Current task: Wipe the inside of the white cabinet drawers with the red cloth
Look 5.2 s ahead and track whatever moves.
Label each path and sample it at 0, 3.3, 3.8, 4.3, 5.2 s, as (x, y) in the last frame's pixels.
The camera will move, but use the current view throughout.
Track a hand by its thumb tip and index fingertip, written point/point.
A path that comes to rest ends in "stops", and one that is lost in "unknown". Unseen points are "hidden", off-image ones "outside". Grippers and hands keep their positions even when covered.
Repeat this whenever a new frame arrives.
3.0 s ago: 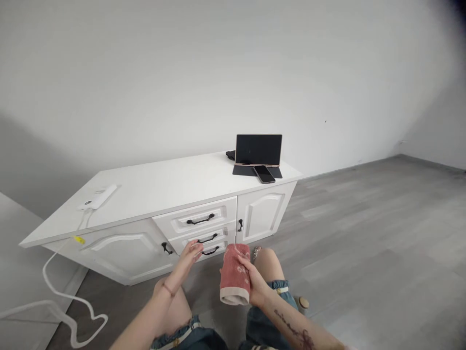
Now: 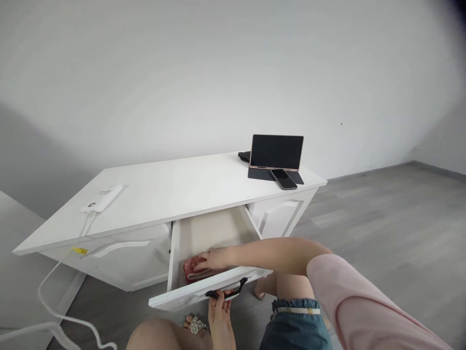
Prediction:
red cloth: hidden hidden (227, 240) (229, 256) (253, 265)

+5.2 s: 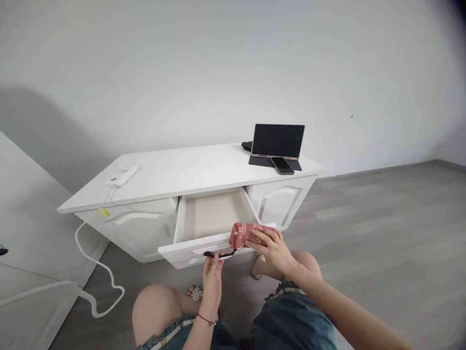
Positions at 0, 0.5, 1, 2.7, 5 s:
red cloth: (246, 235) (198, 245) (180, 251) (189, 264) hidden
white drawer with black handle: (214, 227) (217, 227) (220, 226) (216, 227) (214, 211)
right hand: (260, 253)/(245, 242) (206, 263)/(196, 252) (193, 260)/(181, 254) (194, 256)/(191, 248) unknown

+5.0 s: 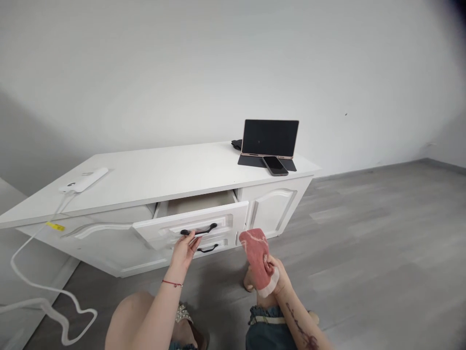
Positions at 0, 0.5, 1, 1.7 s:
white drawer with black handle: (195, 221) (196, 214) (196, 210) (199, 211)
left hand: (194, 233)/(191, 232) (194, 219)/(191, 219) (194, 213)/(191, 213) (191, 232)/(193, 233)

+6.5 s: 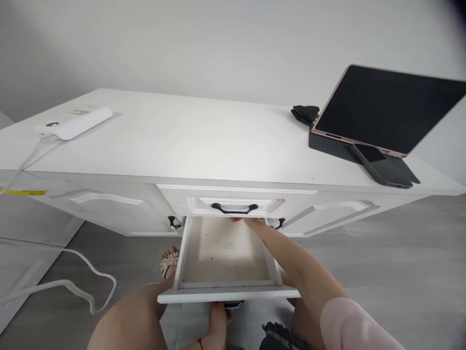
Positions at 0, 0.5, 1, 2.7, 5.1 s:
red cloth: hidden (240, 252) (242, 263) (191, 255) (232, 269)
white drawer with black handle: (228, 264) (225, 264) (226, 256) (230, 242) hidden
left hand: (226, 290)/(223, 299) (224, 286)/(225, 298) (224, 286)/(228, 288) (224, 277)/(222, 269) unknown

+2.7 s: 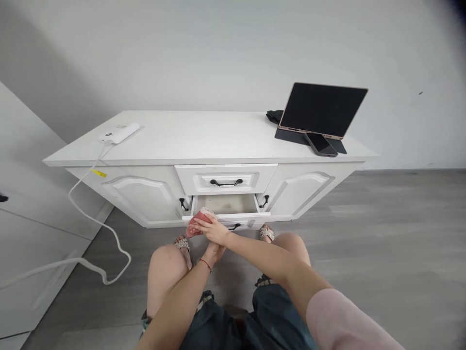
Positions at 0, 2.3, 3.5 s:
red cloth: (199, 223) (228, 224) (284, 216)
right hand: (206, 235)/(199, 234) (228, 223)/(224, 214) (289, 217)/(291, 213)

